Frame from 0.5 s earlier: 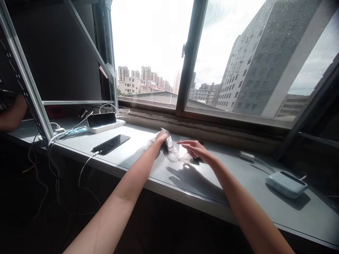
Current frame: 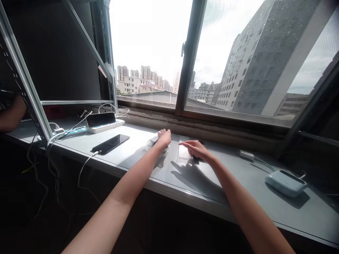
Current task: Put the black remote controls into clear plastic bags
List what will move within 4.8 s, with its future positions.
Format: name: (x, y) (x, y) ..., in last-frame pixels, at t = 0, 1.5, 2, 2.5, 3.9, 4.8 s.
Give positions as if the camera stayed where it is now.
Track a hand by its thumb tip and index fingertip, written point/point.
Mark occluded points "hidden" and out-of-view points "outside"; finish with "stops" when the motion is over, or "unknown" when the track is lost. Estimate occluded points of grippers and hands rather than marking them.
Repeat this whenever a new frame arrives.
empty clear plastic bag: (183, 152) (183, 152) (183, 147) (184, 140) (176, 136) (175, 136)
left hand: (169, 137)/(169, 132) (181, 145)/(179, 146) (181, 132)/(183, 144) (180, 124)/(193, 134) (169, 124)/(180, 126) (169, 123)/(180, 126)
right hand: (181, 143)/(178, 146) (179, 157)/(178, 157) (188, 136)/(186, 140) (182, 138)/(181, 145) (181, 140)/(180, 146) (179, 142)/(180, 147)

